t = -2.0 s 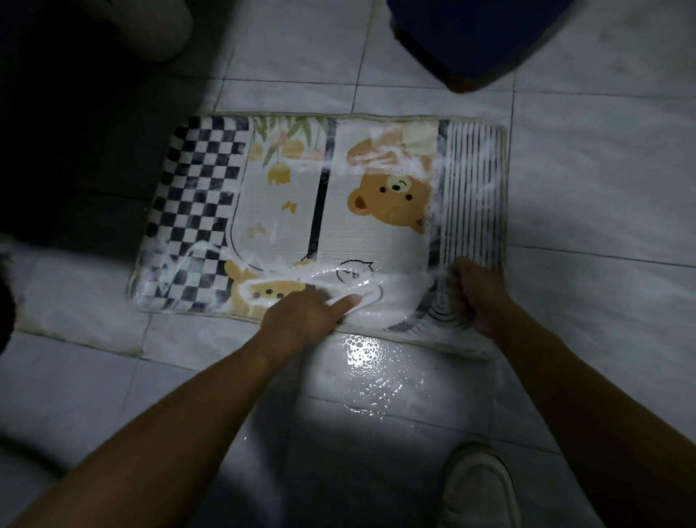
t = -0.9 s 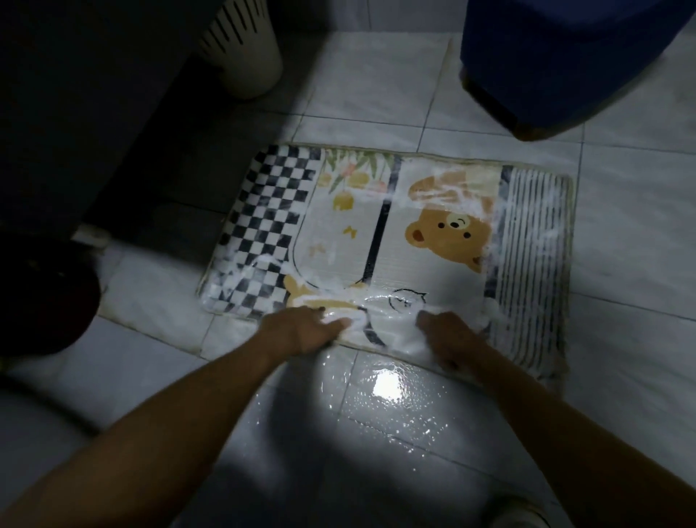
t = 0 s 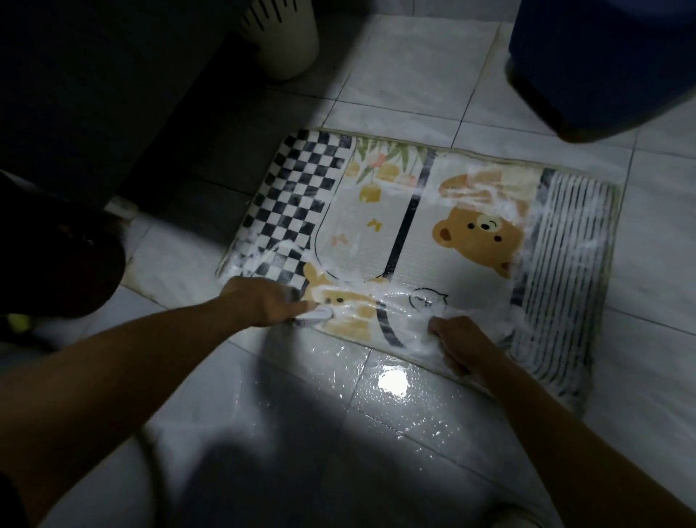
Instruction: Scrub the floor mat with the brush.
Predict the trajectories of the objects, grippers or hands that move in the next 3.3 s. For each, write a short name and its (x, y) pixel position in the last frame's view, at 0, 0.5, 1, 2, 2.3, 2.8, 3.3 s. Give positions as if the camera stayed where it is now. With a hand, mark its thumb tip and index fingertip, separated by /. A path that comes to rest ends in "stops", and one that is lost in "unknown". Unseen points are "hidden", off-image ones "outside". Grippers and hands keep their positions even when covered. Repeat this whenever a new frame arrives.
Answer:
white scrub brush: (310, 314) (279, 294) (265, 280) (273, 273) (357, 313) (422, 328) (456, 321)
left hand: (320, 305)/(294, 303) (287, 303)/(264, 291) (266, 290)/(244, 285) (277, 278)/(249, 284) (369, 310)/(340, 311) (443, 327)/(402, 322) (475, 324)/(430, 314)
right hand: (431, 331)/(442, 339) (422, 331)/(434, 344) (420, 331)/(427, 345) (431, 317)/(445, 340) (475, 315)/(492, 334) (508, 304)/(521, 322) (515, 322)/(532, 329)

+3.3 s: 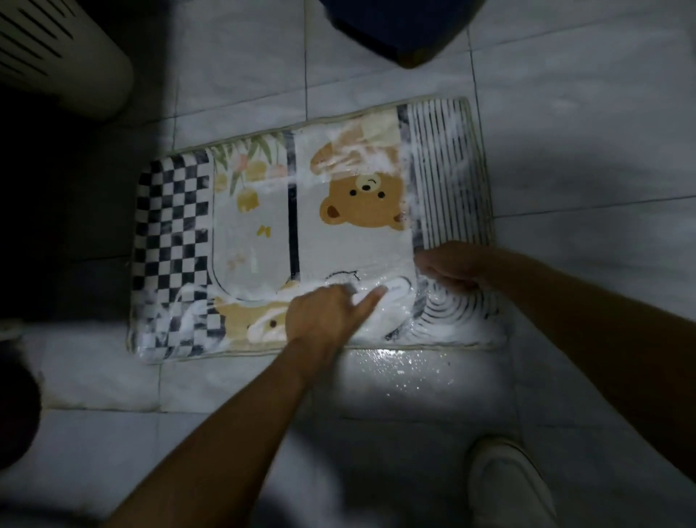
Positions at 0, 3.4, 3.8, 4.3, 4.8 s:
white scrub brush: (373, 294) hidden (188, 322) (200, 329) (226, 344)

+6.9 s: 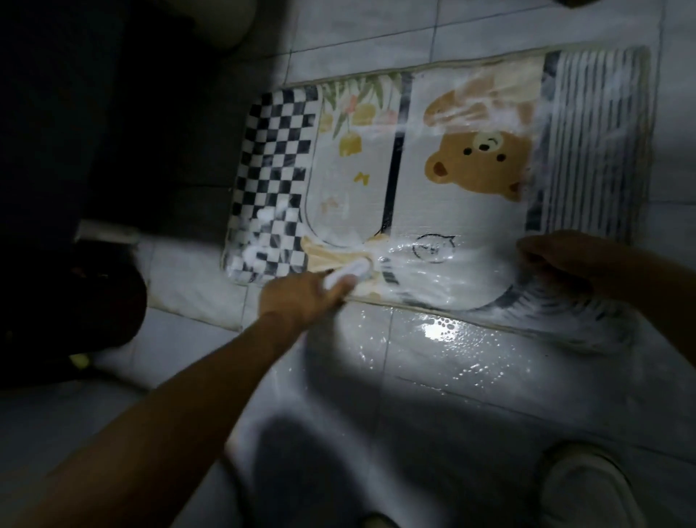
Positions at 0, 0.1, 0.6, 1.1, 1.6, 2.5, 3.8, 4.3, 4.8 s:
white scrub brush: (345, 274) (296, 273) (281, 271) (340, 269) (426, 273) (425, 279) (380, 165) (382, 162) (385, 161)
left hand: (355, 281)/(318, 299) (306, 277)/(270, 306) (285, 285)/(258, 286) (347, 271)/(318, 305) (445, 273)/(405, 283) (440, 289)/(402, 295) (419, 166)/(405, 188) (421, 174)/(406, 195) (422, 176)/(410, 195)
right hand: (517, 247)/(534, 265) (513, 248)/(533, 267) (462, 297)/(472, 300) (509, 279)/(530, 300) (564, 236)/(585, 253) (577, 234)/(594, 244) (513, 160)/(520, 182) (513, 152)/(534, 167) (513, 155)/(526, 174)

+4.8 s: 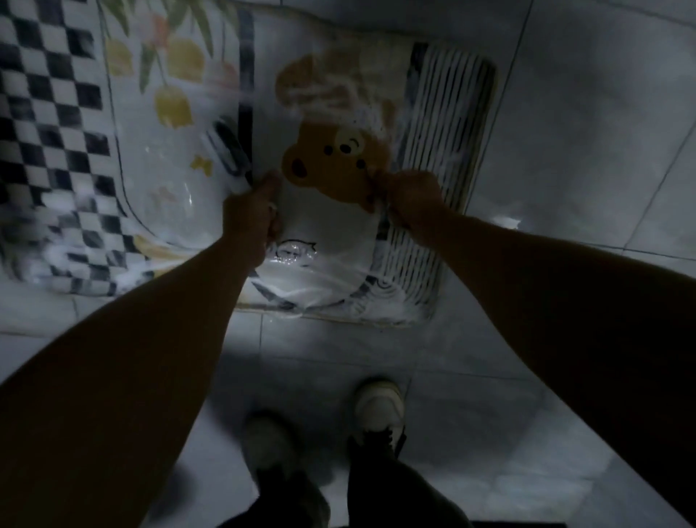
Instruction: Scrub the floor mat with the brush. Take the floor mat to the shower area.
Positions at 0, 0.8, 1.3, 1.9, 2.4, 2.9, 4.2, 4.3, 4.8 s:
bear-patterned floor mat: (256, 169) (256, 169) (257, 206) (245, 217) hidden hidden hidden hidden hidden
white scrub brush: (232, 156) (242, 181) (370, 326) (347, 387) hidden hidden hidden hidden hidden
left hand: (280, 175)/(268, 206) (283, 197)/(280, 205) (401, 317)/(403, 328) (388, 371)/(394, 373) unknown
right hand: (373, 166)/(382, 195) (375, 189)/(382, 205) (463, 72)/(476, 6) (504, 82)/(502, 116) unknown

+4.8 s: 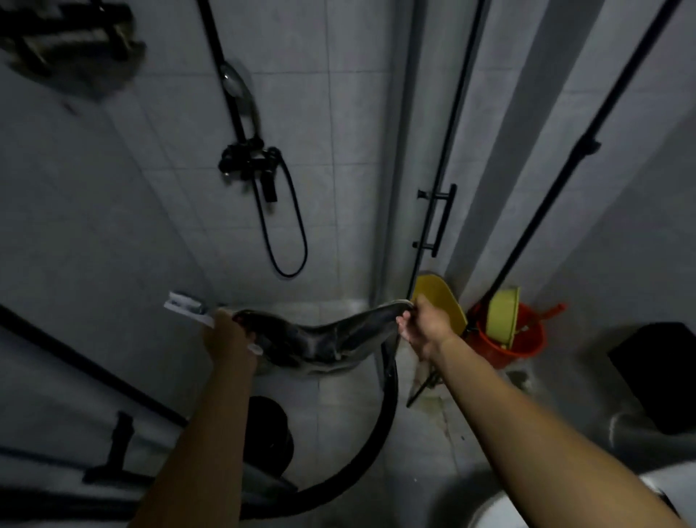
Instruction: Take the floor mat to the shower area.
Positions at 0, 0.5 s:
bear-patterned floor mat: (321, 341) (321, 310)
left hand: (227, 312)/(232, 315) (228, 292)/(241, 292)
right hand: (415, 298)/(408, 305) (399, 253)/(391, 261)

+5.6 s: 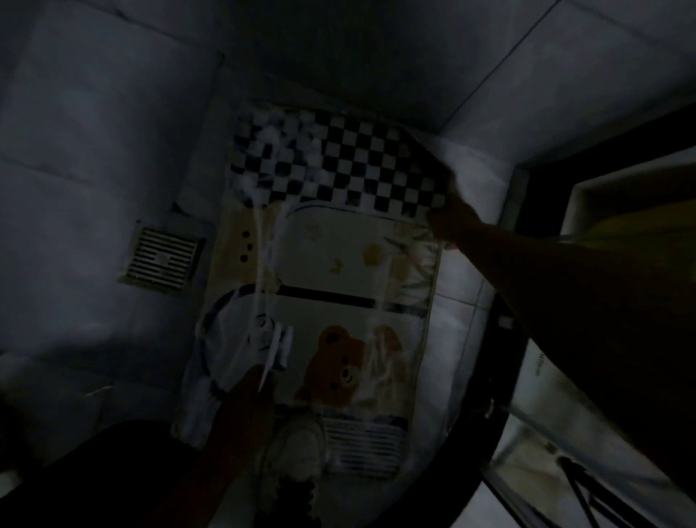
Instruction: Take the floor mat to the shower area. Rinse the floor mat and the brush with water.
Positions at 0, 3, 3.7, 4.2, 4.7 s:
bear-patterned floor mat: (321, 292) (327, 266) stops

